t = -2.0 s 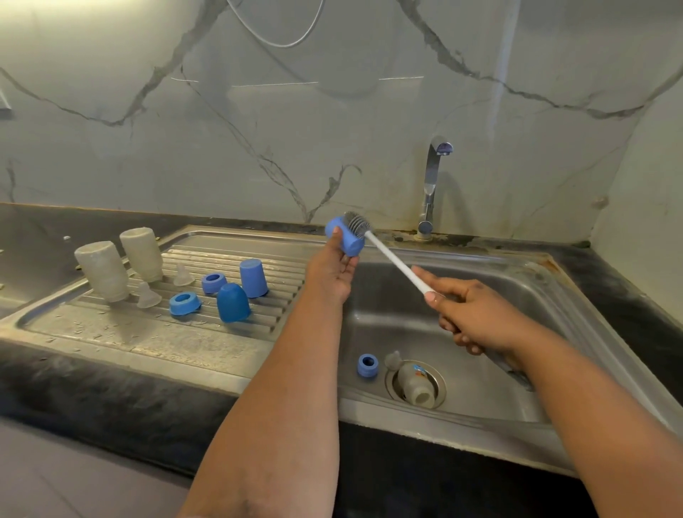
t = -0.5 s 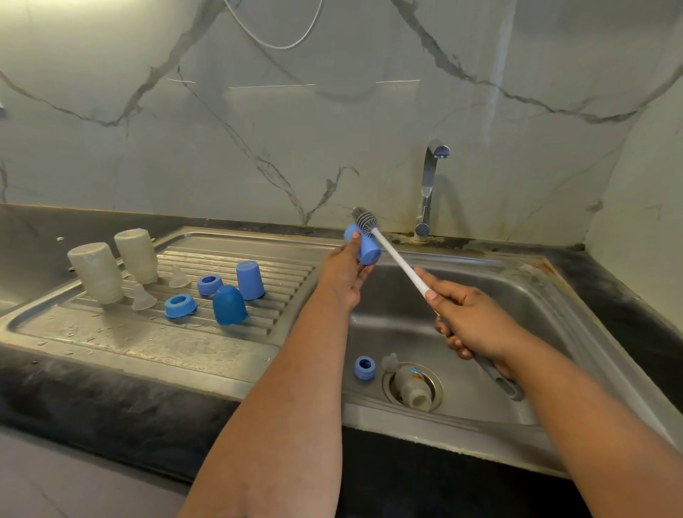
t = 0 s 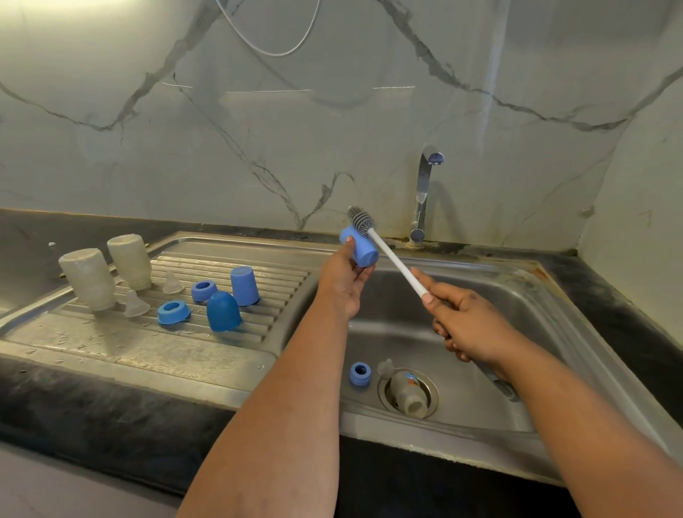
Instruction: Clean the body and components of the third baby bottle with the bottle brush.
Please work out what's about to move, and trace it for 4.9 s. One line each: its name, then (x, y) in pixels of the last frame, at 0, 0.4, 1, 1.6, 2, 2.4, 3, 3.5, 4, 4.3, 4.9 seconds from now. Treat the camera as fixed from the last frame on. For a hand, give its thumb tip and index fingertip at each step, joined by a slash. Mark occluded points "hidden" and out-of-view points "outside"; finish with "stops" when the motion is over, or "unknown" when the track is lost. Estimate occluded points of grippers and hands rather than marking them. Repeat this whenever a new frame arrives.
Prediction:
light blue bottle cap: (360, 246) (344, 245) (336, 247) (347, 251) (353, 251) (339, 259) (346, 256) (347, 260) (311, 257) (338, 239) (334, 262)
white and grey bottle brush: (422, 292) (421, 297) (422, 300) (424, 286) (422, 295) (420, 301) (466, 297) (437, 315) (434, 306) (406, 310) (417, 292)
left hand: (354, 239)/(360, 245) (343, 240)/(349, 247) (331, 245)/(333, 246) (342, 241)/(349, 249) (345, 244)/(353, 252) (333, 253)/(338, 261) (355, 247)/(334, 253) (355, 257)/(355, 261) (310, 244)/(318, 254) (335, 232)/(346, 235) (336, 248)/(338, 259)
right hand: (426, 291)/(411, 261) (425, 298)/(410, 271) (425, 300)/(408, 274) (424, 287)/(415, 260) (420, 294)/(408, 266) (420, 307)/(403, 277) (467, 297)/(455, 270) (459, 329)/(446, 310) (440, 318)/(432, 307) (412, 314)/(400, 309) (421, 294)/(413, 277)

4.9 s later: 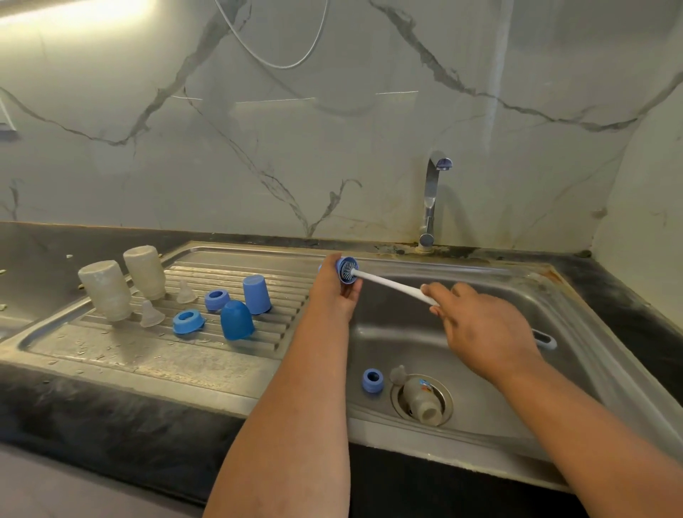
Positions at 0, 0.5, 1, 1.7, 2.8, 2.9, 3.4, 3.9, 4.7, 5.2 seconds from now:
light blue bottle cap: (345, 269) (351, 246) (349, 265) (348, 248) (362, 280) (349, 279) (363, 287) (353, 264) stops
white and grey bottle brush: (429, 298) (432, 303) (435, 318) (433, 297) (444, 317) (439, 327) (448, 324) (446, 318) (431, 321) (433, 316)
left hand: (346, 255)/(349, 266) (358, 245)/(362, 244) (331, 239)/(353, 252) (344, 230)/(349, 237) (355, 252)/(366, 268) (344, 253)/(354, 270) (366, 257)/(366, 278) (357, 252)/(356, 262) (362, 248)/(360, 258) (360, 249)/(351, 261)
right hand: (433, 301)/(424, 284) (441, 307)/(433, 306) (447, 318)/(438, 321) (442, 302)/(425, 276) (446, 318)/(425, 299) (441, 326)/(421, 306) (447, 320)/(428, 303) (449, 312)/(429, 299) (434, 312)/(416, 300) (433, 312)/(418, 294)

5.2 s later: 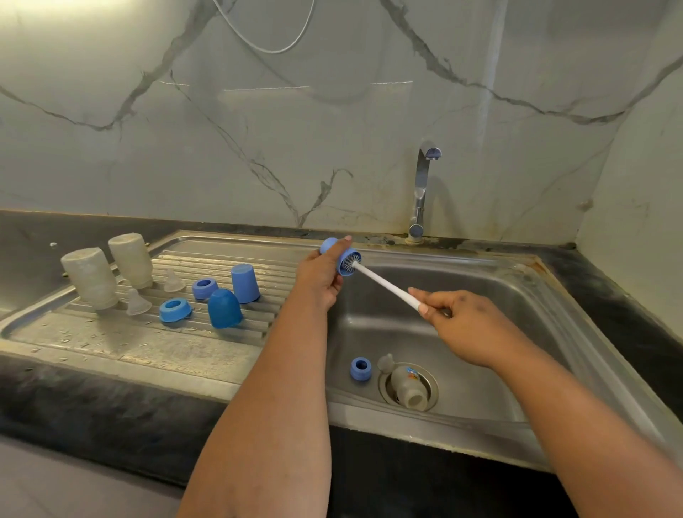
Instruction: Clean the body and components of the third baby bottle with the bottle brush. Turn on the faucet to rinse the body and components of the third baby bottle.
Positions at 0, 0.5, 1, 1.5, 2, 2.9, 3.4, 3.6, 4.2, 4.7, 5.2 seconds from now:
light blue bottle cap: (341, 256) (350, 270) (347, 233) (324, 254) (359, 260) (339, 242) (330, 267) (358, 310) (357, 342) (364, 335) (364, 335)
white and grey bottle brush: (418, 304) (426, 310) (425, 290) (420, 292) (436, 303) (412, 295) (457, 301) (446, 315) (459, 336) (595, 330) outside
left hand: (348, 238)/(340, 250) (355, 244)/(350, 264) (348, 235)/(354, 241) (324, 238)/(338, 257) (355, 247)/(368, 263) (349, 235)/(348, 250) (337, 257)/(337, 268) (372, 305)/(351, 311) (355, 329)/(340, 322) (454, 298)/(434, 293) (505, 319)/(483, 309)
right hand: (418, 300)/(405, 282) (426, 306)/(410, 293) (424, 290)/(412, 263) (421, 290)/(398, 262) (438, 302)/(420, 282) (417, 295)/(401, 273) (453, 300)/(441, 286) (443, 311)/(432, 299) (467, 330)/(446, 311) (610, 338)/(613, 293) outside

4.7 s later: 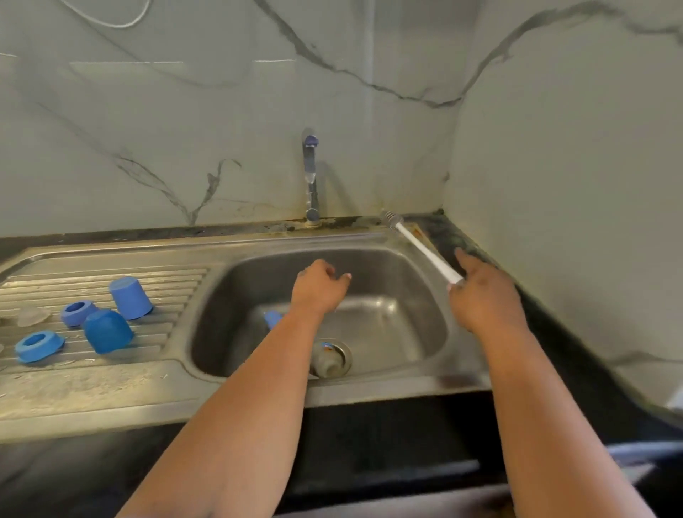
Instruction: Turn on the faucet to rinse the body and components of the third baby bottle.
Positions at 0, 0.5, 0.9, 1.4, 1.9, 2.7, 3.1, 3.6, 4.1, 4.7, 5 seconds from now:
white and grey bottle brush: (452, 277) (521, 303) (432, 253) stops
small clear baby bottle with printed design: (328, 360) (328, 360) (328, 360) (328, 360) (328, 360) (329, 353) (320, 244) (306, 237) (306, 231) (301, 237) (317, 237)
left hand: (347, 272)/(331, 270) (387, 282)/(371, 277) (259, 275)/(248, 273) (286, 265)/(278, 264) (283, 275)/(279, 271) (287, 273)/(281, 271) (293, 274)/(284, 271) (317, 278)/(284, 244) (307, 233)/(292, 224) (293, 220)/(300, 228) (308, 222)/(308, 226)
right hand: (456, 282)/(456, 247) (523, 308)/(524, 303) (354, 271)/(346, 256) (330, 217)/(312, 199) (340, 227)/(326, 207) (316, 351)/(332, 332) (323, 231)/(330, 246) (319, 223)/(324, 232) (321, 211)/(317, 215) (311, 244)/(304, 212) (311, 242)/(318, 226)

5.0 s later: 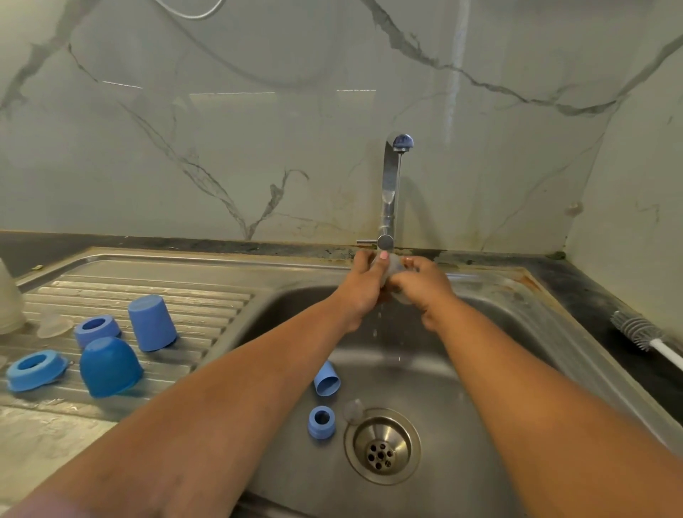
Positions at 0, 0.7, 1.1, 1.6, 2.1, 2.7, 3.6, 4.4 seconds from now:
small clear baby bottle with printed design: (393, 273) (384, 264) (381, 274) (375, 283) (381, 281) (392, 289) (401, 281) (389, 269)
left hand: (384, 252)/(383, 257) (364, 268)/(376, 276) (358, 272)/(367, 285) (358, 300)/(372, 304) (359, 293)/(376, 302) (391, 269)/(382, 260) (388, 265)/(385, 255) (386, 270)/(382, 255)
right hand: (385, 279)/(396, 258) (401, 258)/(412, 242) (393, 263)/(402, 252) (384, 279)/(388, 250) (378, 283)/(390, 257) (386, 300)/(407, 283) (398, 283)/(411, 281) (384, 282)/(403, 259)

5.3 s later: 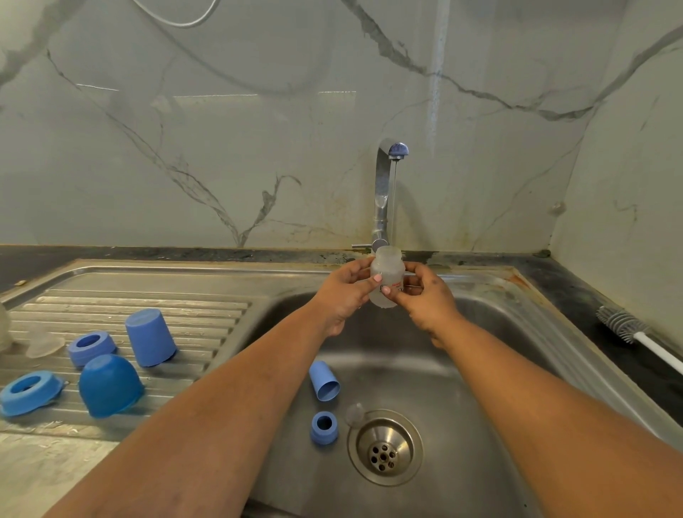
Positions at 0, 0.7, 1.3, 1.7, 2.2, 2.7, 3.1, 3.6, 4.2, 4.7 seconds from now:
small clear baby bottle with printed design: (386, 276) (414, 279) (411, 321) (419, 315) (386, 306) (386, 305) (387, 306) (386, 307) (388, 309) (429, 277)
left hand: (382, 278)/(381, 262) (361, 287)/(366, 280) (363, 289)/(364, 283) (377, 290)/(376, 289) (378, 283)/(384, 282) (378, 284)/(383, 281) (378, 283)/(383, 281) (375, 283)/(381, 282) (372, 287)/(370, 287) (386, 312)/(378, 281)
right hand: (381, 288)/(397, 264) (399, 285)/(427, 264) (411, 332)/(402, 305) (411, 316)/(403, 304) (377, 314)/(388, 285) (378, 313)/(388, 282) (378, 314)/(388, 283) (378, 317)/(388, 285) (380, 318)/(391, 287) (421, 278)/(444, 240)

